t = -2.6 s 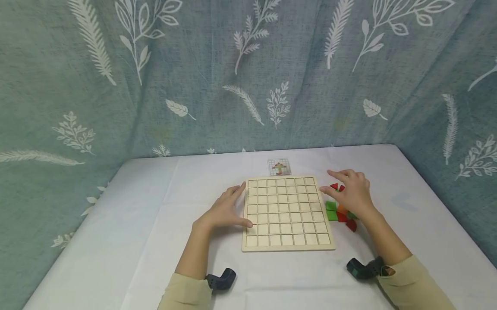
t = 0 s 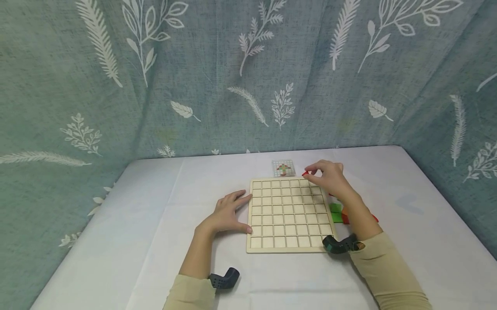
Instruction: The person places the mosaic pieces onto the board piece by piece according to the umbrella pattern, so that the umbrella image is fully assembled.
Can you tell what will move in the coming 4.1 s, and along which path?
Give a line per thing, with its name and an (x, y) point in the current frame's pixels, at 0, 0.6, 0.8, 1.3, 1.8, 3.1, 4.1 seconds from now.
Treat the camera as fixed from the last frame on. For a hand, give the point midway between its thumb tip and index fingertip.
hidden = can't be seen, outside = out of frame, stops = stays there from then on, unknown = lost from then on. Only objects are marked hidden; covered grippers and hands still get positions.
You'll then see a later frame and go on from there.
red triangle tile: (306, 174) (290, 175) (289, 180) (286, 186) (285, 191) stops
right hand: (296, 173) (279, 175) (278, 179) (275, 187) (274, 190) (296, 186) (320, 190)

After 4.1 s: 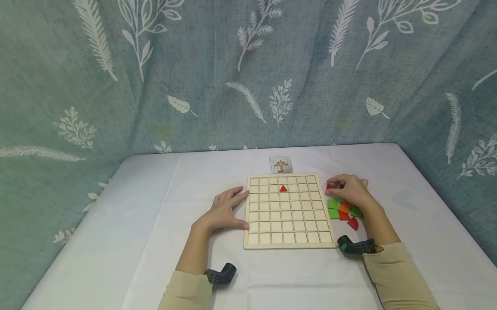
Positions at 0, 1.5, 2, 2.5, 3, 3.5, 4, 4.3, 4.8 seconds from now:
red quarter-circle tile: (330, 188) (316, 183) (302, 189) (294, 195) stops
right hand: (317, 186) (303, 184) (289, 190) (282, 195) (281, 195) (287, 191) (298, 187) (306, 185) (322, 182)

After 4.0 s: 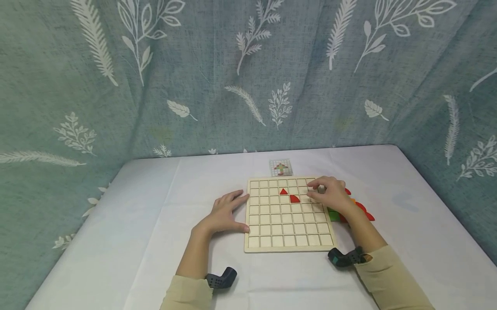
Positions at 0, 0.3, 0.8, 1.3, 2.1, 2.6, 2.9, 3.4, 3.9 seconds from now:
red quarter-circle tile: (347, 191) (347, 191) (347, 191) (347, 191) (343, 188) (344, 186) (338, 188) (326, 191) (315, 195)
right hand: (298, 189) (306, 187) (322, 184) (335, 186) (332, 188) (332, 187) (326, 188) (314, 193) (303, 197)

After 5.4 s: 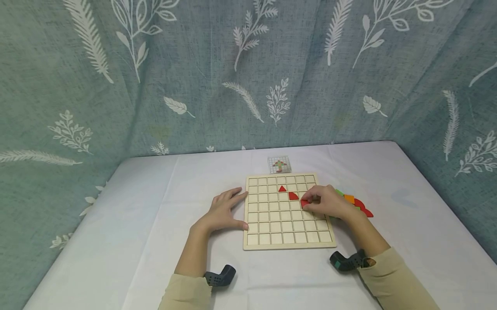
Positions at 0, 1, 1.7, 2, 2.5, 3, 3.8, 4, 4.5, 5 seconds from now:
red quarter-circle tile: (368, 214) (368, 214) (368, 214) (368, 214) (367, 211) (368, 210) (353, 203) (348, 200) (330, 194) (316, 189)
right hand: (293, 204) (313, 194) (338, 198) (349, 203) (353, 212) (355, 213) (342, 203) (338, 202) (319, 195) (306, 190)

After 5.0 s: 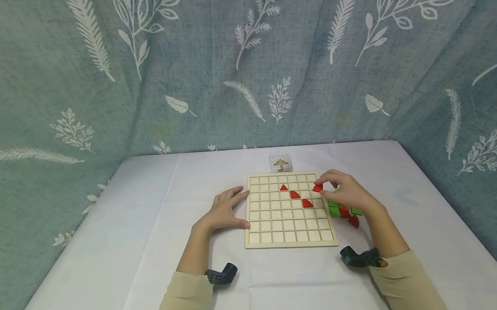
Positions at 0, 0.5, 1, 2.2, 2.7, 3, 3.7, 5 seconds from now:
red quarter-circle tile: (318, 188) (302, 186) (286, 187) (275, 196) stops
right hand: (308, 189) (292, 188) (277, 188) (264, 194) (267, 194) (273, 193) (295, 191) (341, 191)

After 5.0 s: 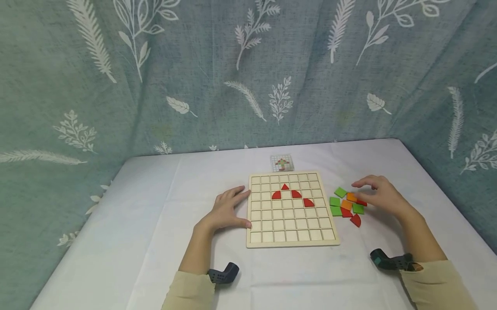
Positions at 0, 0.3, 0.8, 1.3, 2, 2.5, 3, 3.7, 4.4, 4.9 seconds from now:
red quarter-circle tile: (362, 202) (362, 202) (361, 198) (362, 196) (363, 195) (355, 191) (342, 189) (320, 187) (294, 190) (279, 192)
right hand: (343, 191) (349, 196) (350, 198) (349, 197) (354, 196) (346, 192) (332, 190) (310, 188) (285, 190) (270, 193)

